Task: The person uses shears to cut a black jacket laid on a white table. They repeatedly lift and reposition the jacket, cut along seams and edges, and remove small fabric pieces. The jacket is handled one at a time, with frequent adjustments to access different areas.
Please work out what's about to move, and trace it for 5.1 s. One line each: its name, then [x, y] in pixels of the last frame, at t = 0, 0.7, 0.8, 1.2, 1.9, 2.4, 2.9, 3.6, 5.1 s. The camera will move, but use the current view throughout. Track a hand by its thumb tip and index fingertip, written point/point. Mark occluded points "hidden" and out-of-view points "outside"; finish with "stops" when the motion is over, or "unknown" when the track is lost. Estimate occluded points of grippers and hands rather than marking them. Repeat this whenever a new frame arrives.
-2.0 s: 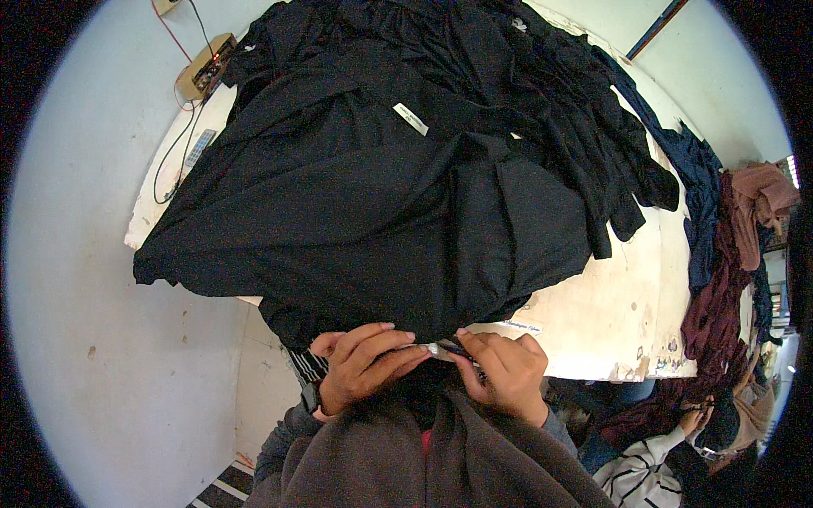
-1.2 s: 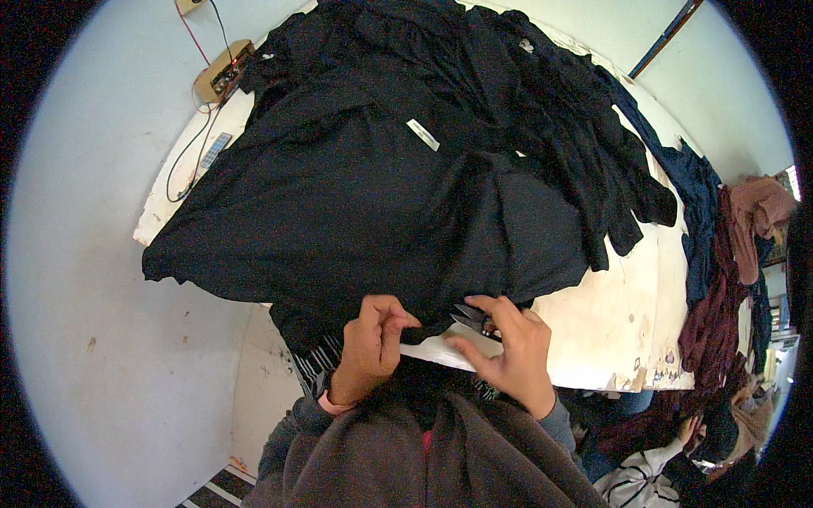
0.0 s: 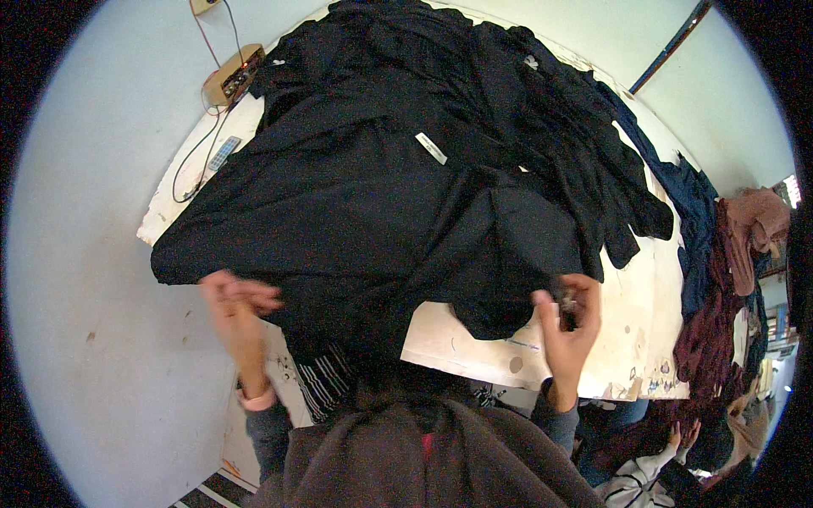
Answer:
small thread shears: [564, 305] [533, 231] [636, 329] hidden hidden [652, 362] [563, 110] [495, 134] hidden
black jacket with white label: [381, 222] [373, 225] [377, 235] [360, 255] hidden hidden hidden hidden hidden
black jacket with white label: hidden [581, 133] [581, 133] [581, 133] [581, 133] [581, 133] [588, 125] [513, 150] outside
left hand: [228, 280]/[236, 275] [347, 272]/[315, 218] [363, 277]/[347, 219] [494, 438]/[549, 402] [441, 298]/[447, 232] [359, 300]/[345, 248] [318, 315]/[294, 268] [389, 238]/[353, 218] unknown
right hand: [535, 293]/[561, 282] [520, 234]/[523, 213] [591, 293]/[596, 294] [562, 369]/[576, 372] [653, 410]/[657, 406] [644, 366]/[649, 349] [538, 104]/[537, 102] [473, 147]/[484, 126] unknown

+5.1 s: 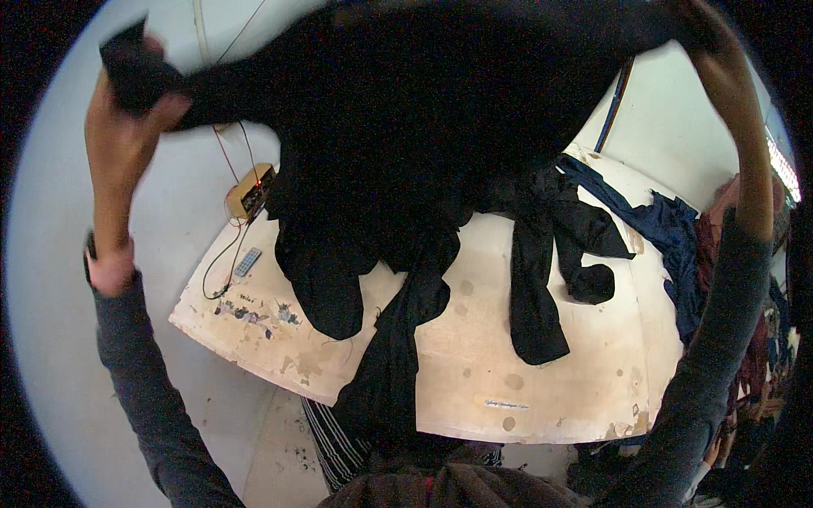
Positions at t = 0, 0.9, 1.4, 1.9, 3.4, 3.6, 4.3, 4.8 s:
small thread shears: hidden [447, 352] [455, 367] [441, 341] [412, 326] [414, 325] [607, 156] [537, 389]
black jacket with white label: [426, 108] [391, 280] [394, 276] [394, 276] [369, 278] [371, 280] [390, 228] [393, 301]
left hand: [166, 73]/[149, 48] [389, 375]/[377, 333] [417, 334]/[407, 320] [416, 318]/[411, 319] [368, 291]/[371, 294] [341, 289]/[345, 288] [224, 178]/[220, 176] [271, 371]/[273, 363]
right hand: [699, 60]/[685, 22] [439, 360]/[445, 343] [441, 374]/[449, 361] [433, 341]/[447, 341] [393, 327]/[408, 313] [399, 325]/[414, 310] [584, 151]/[582, 138] [541, 391]/[533, 377]

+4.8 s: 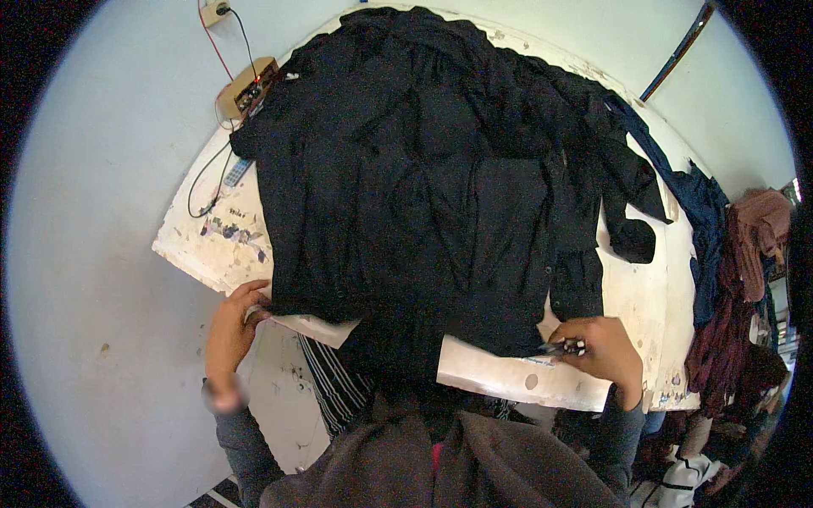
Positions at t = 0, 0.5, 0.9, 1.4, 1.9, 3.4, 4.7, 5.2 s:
small thread shears: [563, 348] [475, 295] [464, 315] [449, 315] [432, 312] [402, 313] [453, 294] [485, 291]
left hand: [259, 305]/[261, 296] [431, 317]/[423, 300] [423, 308]/[415, 304] [417, 300]/[414, 299] [384, 281]/[388, 286] [381, 313]/[375, 307] [353, 278]/[350, 276] [433, 328]/[424, 315]
right hand: [567, 350]/[561, 333] [463, 305]/[469, 286] [451, 316]/[466, 311] [442, 314]/[457, 310] [427, 315]/[443, 308] [403, 319]/[418, 310] [455, 295]/[452, 305] [484, 291]/[480, 296]

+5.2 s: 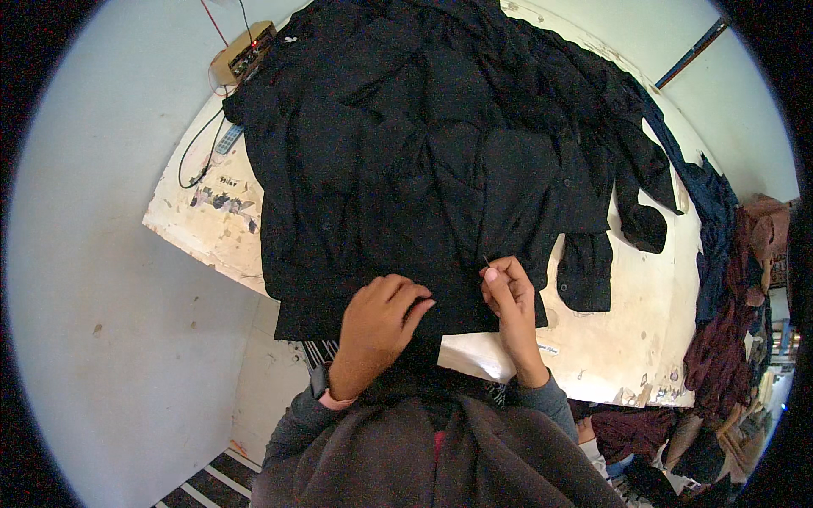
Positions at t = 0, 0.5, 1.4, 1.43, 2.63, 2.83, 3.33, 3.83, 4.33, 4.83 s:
small thread shears: [489, 269] [463, 294] [463, 373] [461, 375] [480, 308] [480, 307] [475, 302] [475, 308] [479, 309] [378, 355]
black jacket with white label: [409, 190] [416, 191] [414, 195] [414, 192] [408, 197] [407, 198] [406, 198] [404, 201] [392, 202] [382, 209]
left hand: [431, 306]/[422, 293] [426, 268]/[420, 268] [437, 354]/[452, 343] [436, 347]/[447, 338] [439, 330]/[436, 308] [438, 330]/[435, 307] [443, 335]/[439, 306] [432, 342]/[429, 313] [375, 338]/[366, 307] [353, 352]/[350, 328]
right hand: [488, 270]/[482, 275] [450, 292]/[467, 290] [459, 367]/[463, 345] [458, 369]/[461, 348] [469, 317]/[486, 302] [469, 314]/[484, 299] [464, 309]/[480, 297] [463, 314]/[471, 294] [480, 315]/[473, 299] [387, 350]/[361, 330]

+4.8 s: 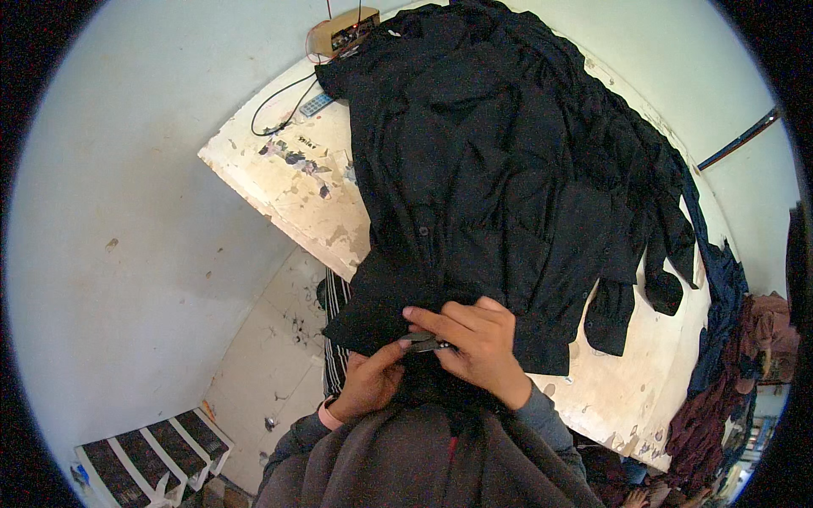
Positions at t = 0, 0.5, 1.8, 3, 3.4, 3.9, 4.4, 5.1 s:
small thread shears: [428, 343] [464, 339] [417, 371] [412, 359] [396, 343] [377, 325] [361, 309] [385, 317]
black jacket with white label: [476, 210] [475, 213] [461, 219] [464, 215] [465, 210] [459, 205] [434, 204] [433, 203]
left hand: [397, 337]/[399, 314] [408, 341]/[408, 312] [400, 372]/[397, 336] [398, 382]/[396, 331] [310, 330]/[293, 302] [356, 324]/[335, 290] [353, 331]/[303, 276] [298, 321]/[279, 310]
right hand: [435, 341]/[422, 315] [438, 347]/[435, 313] [420, 394]/[395, 385] [426, 360]/[417, 342] [413, 360]/[405, 353] [406, 379]/[400, 369] [357, 318]/[368, 303] [373, 324]/[386, 310]

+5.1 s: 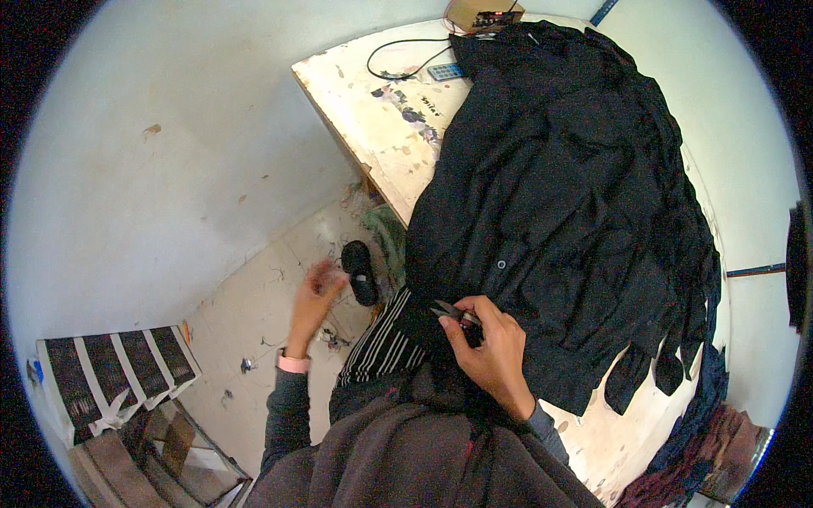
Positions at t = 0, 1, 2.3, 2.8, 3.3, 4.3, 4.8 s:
small thread shears: [457, 316] [452, 313] [486, 314] [513, 285] [507, 279] [484, 347] [491, 381]
black jacket with white label: [546, 226] [549, 225] [540, 228] [544, 225] [541, 224] [576, 219] [582, 236]
left hand: [336, 281]/[317, 262] [403, 308]/[395, 301] [459, 305]/[466, 295] [458, 283]/[463, 272] [452, 283]/[457, 271] [470, 221]/[464, 187] [591, 154]/[594, 138]
right hand: [444, 320]/[460, 310] [451, 318]/[465, 306] [484, 320]/[497, 324] [513, 291]/[523, 291] [506, 285]/[516, 284] [507, 348]/[491, 323] [498, 386]/[491, 354]

